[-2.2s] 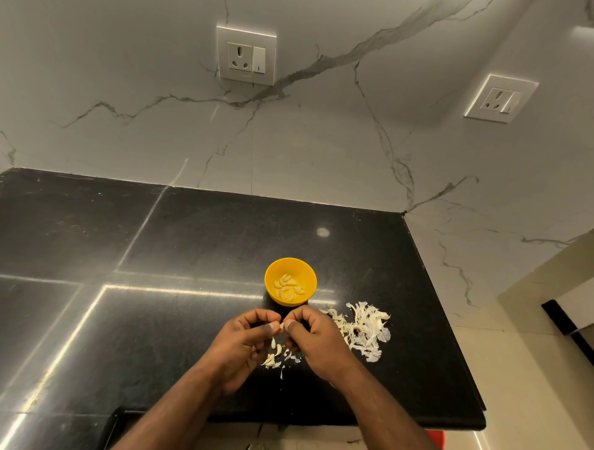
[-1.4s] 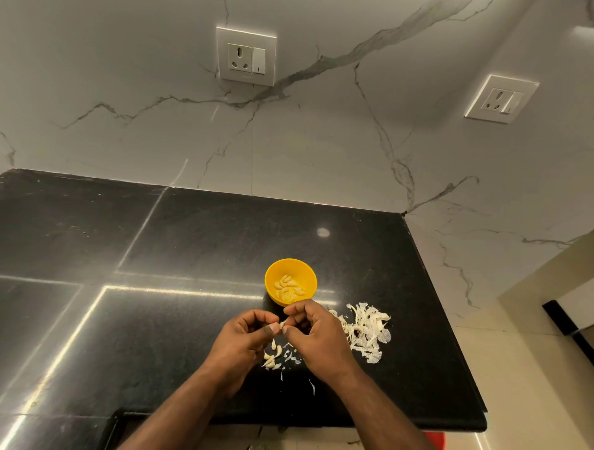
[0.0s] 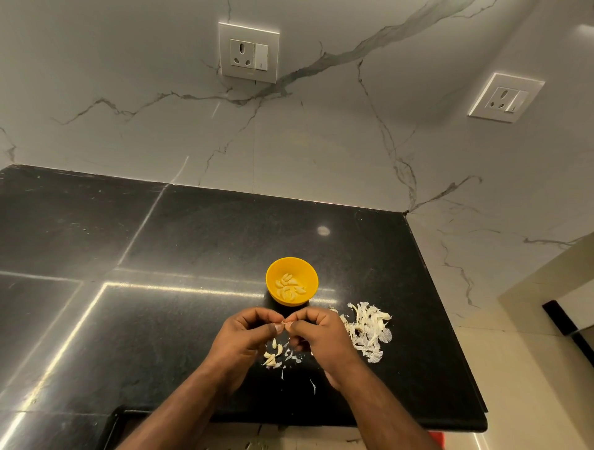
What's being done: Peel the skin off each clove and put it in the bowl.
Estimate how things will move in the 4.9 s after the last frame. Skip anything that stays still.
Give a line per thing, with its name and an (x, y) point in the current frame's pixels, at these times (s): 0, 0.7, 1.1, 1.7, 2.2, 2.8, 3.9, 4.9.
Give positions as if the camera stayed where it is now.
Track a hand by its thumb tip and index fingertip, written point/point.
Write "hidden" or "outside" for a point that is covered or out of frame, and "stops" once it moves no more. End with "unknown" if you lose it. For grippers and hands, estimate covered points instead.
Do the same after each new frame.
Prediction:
small garlic clove: (283, 324) (276, 327) (281, 332) (263, 343) (281, 328) (286, 326) stops
left hand: (279, 330)/(282, 324) (277, 331)/(279, 320) (284, 337)/(276, 330) (257, 321)/(271, 314) (277, 330)/(284, 321) (280, 333)/(282, 321) (283, 330)/(281, 320) (285, 326)/(288, 332)
right hand: (287, 326)/(282, 329) (316, 333)/(309, 330) (284, 340)/(280, 329) (284, 316)/(276, 304) (285, 329)/(279, 327) (287, 330)/(293, 323) (287, 328)/(289, 318) (290, 331)/(297, 324)

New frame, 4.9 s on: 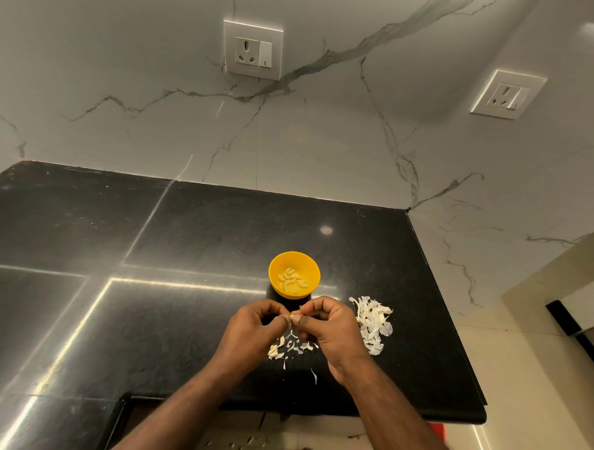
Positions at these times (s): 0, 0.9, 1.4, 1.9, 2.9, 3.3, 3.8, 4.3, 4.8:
small garlic clove: (290, 318) (290, 319) (291, 318) (288, 319) (288, 320) (288, 321) (282, 388) hidden hidden
loose garlic skin scraps: (299, 346) (299, 346) (299, 346) (299, 346) (299, 346) (299, 346) (299, 346) (299, 346) (315, 338)
left hand: (287, 317)/(290, 323) (285, 317)/(292, 323) (286, 322)/(292, 324) (283, 322)/(289, 326) (281, 324)/(286, 326) (283, 323)/(286, 323) (273, 326)/(279, 328) (272, 320)/(272, 325) (290, 324)/(300, 318)
right hand: (293, 322)/(299, 315) (295, 323)/(297, 318) (296, 321)/(297, 316) (295, 322)/(295, 318) (292, 323)/(291, 321) (291, 323)/(291, 319) (305, 322)/(307, 315) (300, 316)/(298, 308) (325, 320)/(322, 312)

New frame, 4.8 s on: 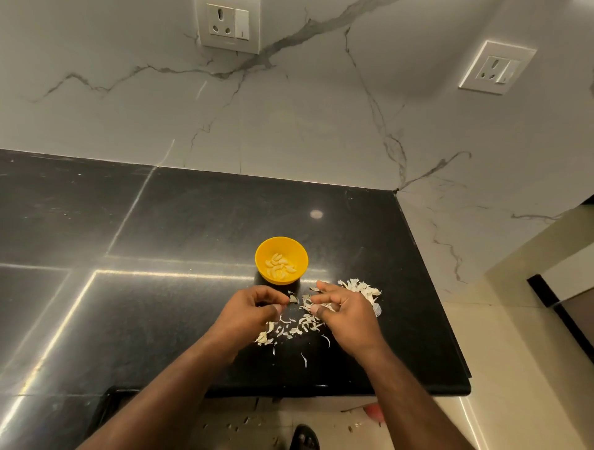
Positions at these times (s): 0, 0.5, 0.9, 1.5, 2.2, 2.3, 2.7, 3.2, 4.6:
pale garlic clove: hidden hidden (261, 339) (262, 336) (277, 308) (276, 306) (278, 307) (279, 306) (272, 299)
left hand: (278, 311)/(288, 304) (254, 324)/(257, 318) (249, 324)/(253, 318) (254, 333)/(263, 327) (273, 309)/(276, 302) (276, 309)/(277, 303) (277, 314)/(280, 306) (273, 313)/(280, 306) (273, 298)/(279, 300)
right hand: (313, 305)/(310, 296) (278, 349)/(274, 339) (280, 334)/(276, 325) (269, 332)/(263, 324) (277, 307)/(273, 308) (280, 304)/(276, 307) (278, 310)/(276, 313) (279, 308)/(281, 315) (307, 303)/(301, 297)

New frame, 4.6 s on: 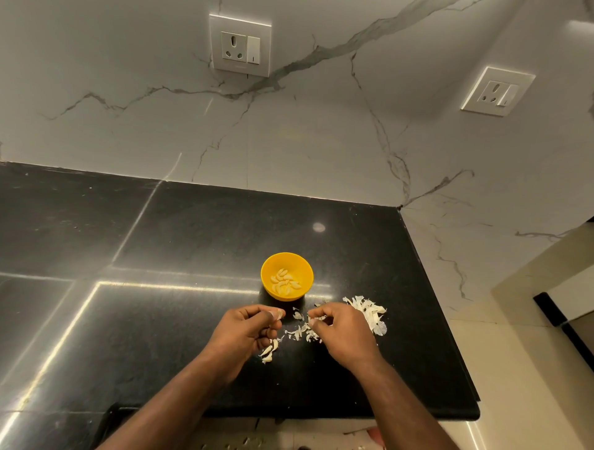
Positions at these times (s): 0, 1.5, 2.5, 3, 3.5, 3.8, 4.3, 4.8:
right hand: (312, 320)/(307, 313) (286, 310)/(285, 299) (292, 314)/(293, 311) (303, 313)/(300, 312) (288, 317)/(284, 315) (286, 318)/(283, 316) (290, 317)/(285, 318) (282, 318)/(280, 311)

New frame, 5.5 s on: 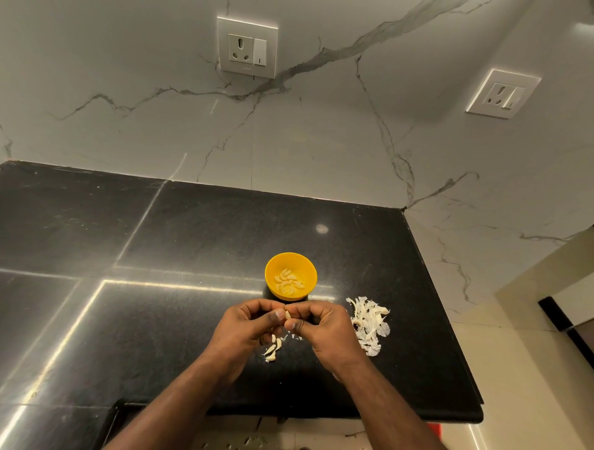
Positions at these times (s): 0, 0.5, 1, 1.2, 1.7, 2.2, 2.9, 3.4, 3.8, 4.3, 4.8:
left hand: (284, 315)/(287, 314) (285, 318)/(288, 316) (283, 317)/(288, 314) (282, 315)/(285, 311) (284, 319)/(287, 313) (282, 318)/(285, 312) (284, 323)/(287, 316) (282, 320)/(281, 314) (284, 323)/(281, 317) (284, 323)/(282, 319) (286, 328)/(284, 323)
right hand: (285, 324)/(282, 310) (285, 322)/(286, 317) (283, 321)/(291, 311) (285, 319)/(284, 310) (287, 312)/(291, 306) (289, 314)/(291, 305) (290, 317)/(290, 304) (305, 311)/(299, 313) (312, 308)/(300, 314) (300, 316)/(293, 313) (290, 321)/(289, 307)

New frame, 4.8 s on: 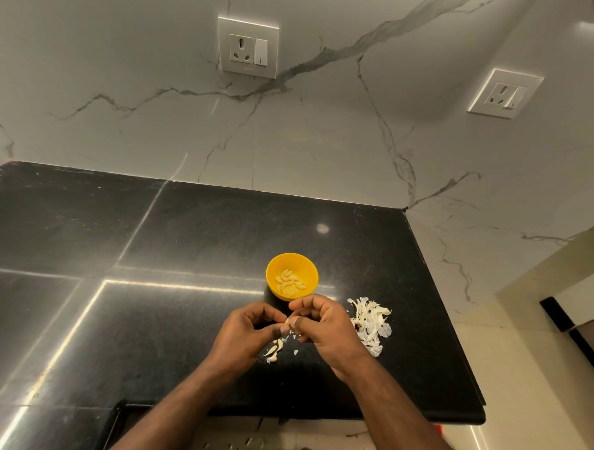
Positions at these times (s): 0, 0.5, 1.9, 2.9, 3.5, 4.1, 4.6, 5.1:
pale garlic clove: (287, 323) (287, 319) (286, 320) (287, 321) (283, 314) (284, 319) (279, 312) (282, 317)
left hand: (288, 329)/(286, 324) (285, 324)/(285, 319) (283, 325)/(286, 315) (284, 325)/(288, 318) (282, 319)/(285, 312) (283, 323)/(287, 318) (278, 316)/(280, 308) (282, 322)/(283, 316)
right hand: (292, 322)/(290, 308) (298, 312)/(295, 303) (291, 321)/(293, 307) (289, 322)/(292, 310) (300, 316)/(293, 315) (291, 326)/(289, 318) (303, 312)/(297, 321) (299, 315)/(296, 307)

